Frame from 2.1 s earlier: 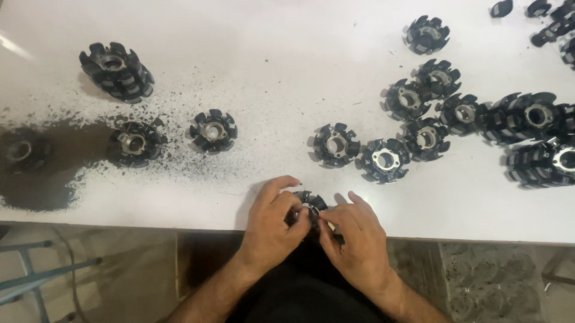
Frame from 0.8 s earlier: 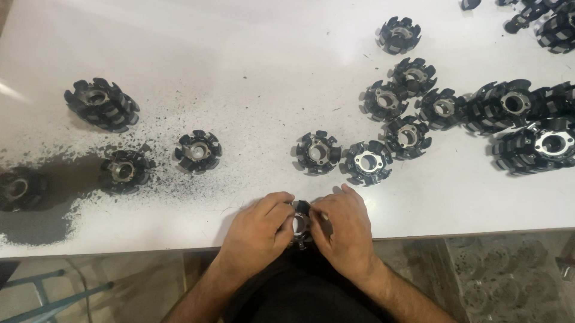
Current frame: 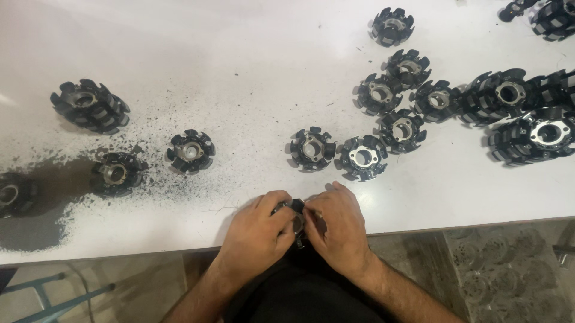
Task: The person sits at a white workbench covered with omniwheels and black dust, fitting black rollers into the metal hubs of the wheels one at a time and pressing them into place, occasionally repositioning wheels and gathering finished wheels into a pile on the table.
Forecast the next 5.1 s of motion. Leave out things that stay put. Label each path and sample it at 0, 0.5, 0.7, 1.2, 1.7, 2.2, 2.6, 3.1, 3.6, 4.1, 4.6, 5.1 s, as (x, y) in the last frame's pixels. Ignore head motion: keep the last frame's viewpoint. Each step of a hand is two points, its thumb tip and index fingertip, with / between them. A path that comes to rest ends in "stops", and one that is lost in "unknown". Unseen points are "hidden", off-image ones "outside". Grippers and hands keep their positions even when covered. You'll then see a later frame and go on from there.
black wheel with metal hub: (293, 222) (295, 225) (295, 225) (295, 226) (295, 224) (326, 154) stops
black wheel with metal hub: (190, 152) (190, 152) (190, 152) (190, 152) (190, 152) (190, 152) (269, 210) (291, 225) stops
small blade with taped handle: hidden hidden hidden (312, 232) (328, 196) (343, 158) (339, 204) (322, 225) (314, 237) (313, 233) (316, 233) (318, 234)
left hand: (289, 223)/(288, 216) (284, 219)/(280, 213) (281, 220)/(280, 215) (278, 225)/(277, 216) (283, 230)/(283, 223) (220, 195)/(172, 143) (282, 238)/(269, 174) (300, 229)/(295, 210) (291, 228)/(289, 216) (297, 231)/(294, 225) (296, 224)/(290, 224) (297, 224)/(291, 223)
right hand: (305, 214)/(309, 204) (305, 233)/(307, 224) (304, 230)/(306, 222) (306, 232)/(308, 225) (304, 224)/(304, 220) (337, 159)/(339, 154) (336, 212)/(341, 204) (319, 230)/(324, 220) (309, 237)/(313, 230) (307, 233)/(308, 226) (309, 233)/(313, 226) (310, 233)/(314, 225)

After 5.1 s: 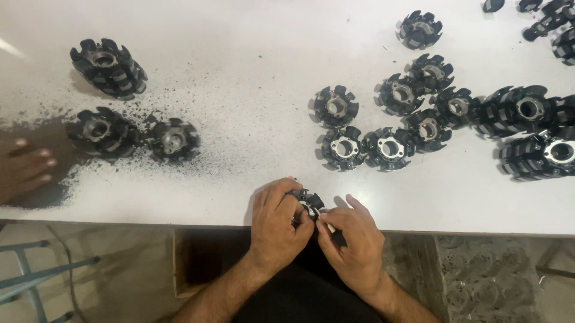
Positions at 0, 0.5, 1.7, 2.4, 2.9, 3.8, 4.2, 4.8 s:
black wheel with metal hub: (303, 209) (302, 209) (306, 214) (304, 213) (338, 151) (345, 143) stops
black wheel with metal hub: (173, 140) (173, 140) (173, 140) (173, 140) (212, 138) (296, 204) stops
small blade with taped handle: (327, 224) (323, 222) hidden hidden (347, 145) (327, 206) (325, 210) (319, 214)
left hand: (304, 213)/(299, 211) (304, 212)/(299, 208) (294, 204)/(294, 196) (291, 214)/(291, 205) (240, 142)/(191, 103) (274, 226)/(269, 205) (301, 206)/(300, 190) (298, 205)/(297, 196)
right hand: (318, 222)/(324, 215) (318, 220)/(322, 213) (312, 223)/(316, 211) (308, 219)/(311, 212) (344, 146)/(346, 141) (319, 208)/(323, 199) (318, 214)/(325, 203) (312, 212)/(316, 204)

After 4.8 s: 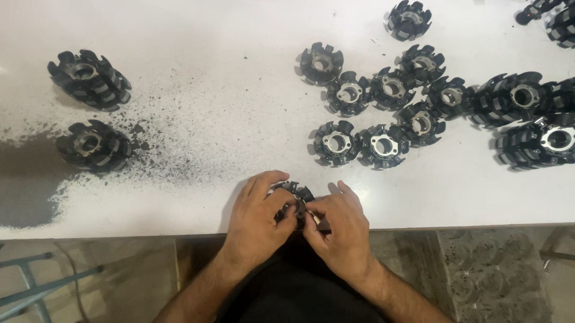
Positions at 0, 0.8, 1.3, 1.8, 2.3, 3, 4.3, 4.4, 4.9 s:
black wheel with metal hub: (347, 93) (347, 93) (347, 93) (347, 93) (347, 93) (347, 93) (360, 85) (357, 90) (379, 143)
black wheel with metal hub: (337, 143) (337, 143) (337, 143) (337, 143) (337, 143) (337, 143) (355, 80) (353, 86) (378, 138)
black wheel with metal hub: (292, 205) (292, 205) (292, 207) (289, 206) (295, 211) (296, 211) (419, 116) (420, 121) (444, 107)
black wheel with metal hub: (383, 145) (383, 145) (383, 145) (383, 145) (383, 145) (383, 145) (418, 120) (419, 124) (440, 113)
small blade with taped handle: (314, 216) (316, 217) (327, 210) (323, 206) (315, 215) hidden (369, 197) stops
left hand: (292, 208)/(290, 199) (294, 205)/(289, 204) (282, 201)/(276, 184) (285, 206)/(285, 196) (287, 203)/(287, 193) (283, 210)/(282, 199) (365, 113)/(373, 54) (363, 119)/(371, 61) (380, 171)/(398, 119)
right hand: (306, 215)/(309, 206) (307, 216)/(310, 207) (318, 207)/(323, 200) (311, 203)/(315, 196) (304, 218)/(308, 208) (302, 217)/(304, 208) (396, 145)/(418, 135) (399, 147)/(420, 137) (422, 132)/(448, 120)

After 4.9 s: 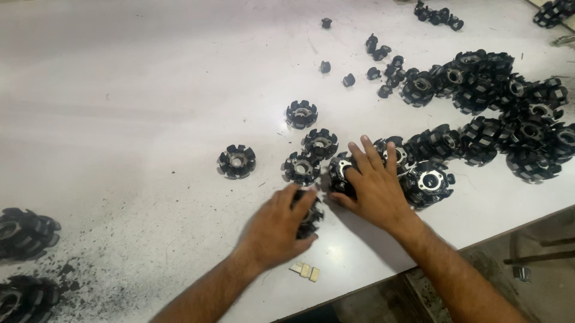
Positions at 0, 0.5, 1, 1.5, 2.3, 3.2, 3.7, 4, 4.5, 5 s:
black wheel with metal hub: (302, 218) (383, 218) (383, 218) (383, 218) hidden hidden hidden hidden hidden hidden
black wheel with metal hub: (236, 161) (236, 161) (301, 158) (302, 193) (326, 164) stops
black wheel with metal hub: (302, 213) (339, 205) stops
black wheel with metal hub: (349, 171) (365, 167) (365, 167) hidden hidden hidden hidden hidden hidden hidden
black wheel with metal hub: (347, 178) (362, 173) (362, 173) (362, 173) hidden hidden hidden hidden hidden hidden
black wheel with metal hub: (301, 168) (301, 168) (304, 165) (303, 199) hidden hidden hidden hidden hidden hidden
black wheel with metal hub: (14, 303) (14, 303) (14, 303) (14, 303) (14, 303) (159, 289) (190, 294) (178, 302) (235, 304) (236, 301)
black wheel with metal hub: (27, 309) (27, 309) (27, 309) (27, 309) (27, 309) (161, 298) (191, 301) (169, 299) (153, 300) (153, 300)
small blade with taped handle: (305, 271) (305, 271) (305, 271) (305, 271) (320, 257) (300, 255) (302, 263) (296, 265) (298, 255) (287, 279)
left hand: (313, 241)/(312, 193) (325, 182)/(316, 135) (314, 183)/(302, 147) (317, 215)/(307, 177) (264, 318)/(269, 278) (185, 310)/(152, 246) (212, 319)/(191, 254) outside/(165, 265) outside/(231, 290) outside/(182, 313)
right hand: (338, 196)/(355, 181) (367, 149)/(368, 140) (333, 161)/(330, 154) (289, 133)/(294, 120) (331, 275)/(323, 256) (301, 266)/(305, 251) (302, 269)/(305, 259) (296, 270)/(300, 261) (305, 266)/(304, 253) (258, 295)/(256, 287)

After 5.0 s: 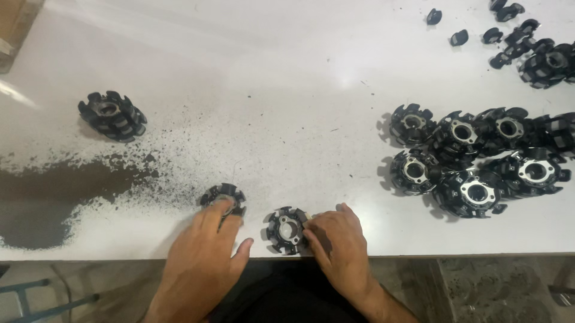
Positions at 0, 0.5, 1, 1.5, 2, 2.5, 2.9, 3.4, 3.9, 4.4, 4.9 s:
black wheel with metal hub: (287, 230) (293, 231) (294, 234) (296, 232) (293, 232) (290, 234) (290, 235) (293, 235) (295, 237) (292, 236) (355, 158)
small blade with taped handle: (338, 226) (320, 245) (316, 247) (315, 243) (315, 244) (315, 245) (318, 235) (318, 234) (330, 222) (343, 210) (356, 197)
left hand: (253, 244)/(243, 223) (295, 240)/(290, 223) (296, 240)/(294, 231) (299, 234)/(293, 233) (295, 234)/(291, 235) (289, 235)/(282, 230) (287, 224)/(286, 215) (290, 237)/(290, 230) (284, 234)/(283, 227) (282, 242)/(282, 233) (254, 219)/(214, 168)
right hand: (309, 231)/(311, 222) (317, 247)/(322, 237) (310, 245)/(312, 236) (309, 244)/(311, 234) (308, 246)/(309, 235) (309, 244)/(311, 234) (311, 234)/(313, 227) (310, 234)/(311, 225) (305, 248)/(306, 235) (302, 248)/(304, 238) (358, 204)/(362, 197)

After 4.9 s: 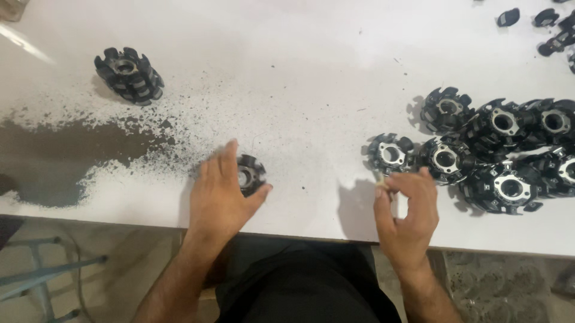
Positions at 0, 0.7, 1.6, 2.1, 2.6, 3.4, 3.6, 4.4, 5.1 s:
black wheel with metal hub: (243, 176) (293, 213) (295, 215) (296, 211) (296, 211) (293, 213) (294, 215) (297, 212) (297, 218)
small blade with taped handle: (382, 182) (324, 220) (318, 225) (319, 221) (320, 222) (324, 214) (322, 213) (321, 211) hidden
left hand: (269, 196)/(233, 140) (277, 220)/(269, 215) (295, 216)/(293, 206) (302, 212)/(296, 209) (298, 211)/(294, 211) (293, 200)/(291, 190) (297, 192)/(293, 186) (286, 209)/(285, 199) (290, 207)/(288, 200)
right hand: (381, 190)/(387, 183) (316, 218)/(319, 210) (311, 222)/(315, 214) (310, 218)/(315, 210) (313, 220)/(316, 213) (316, 211)/(320, 205) (315, 211)/(318, 206) (312, 212)/(317, 204) (306, 224)/(310, 215)

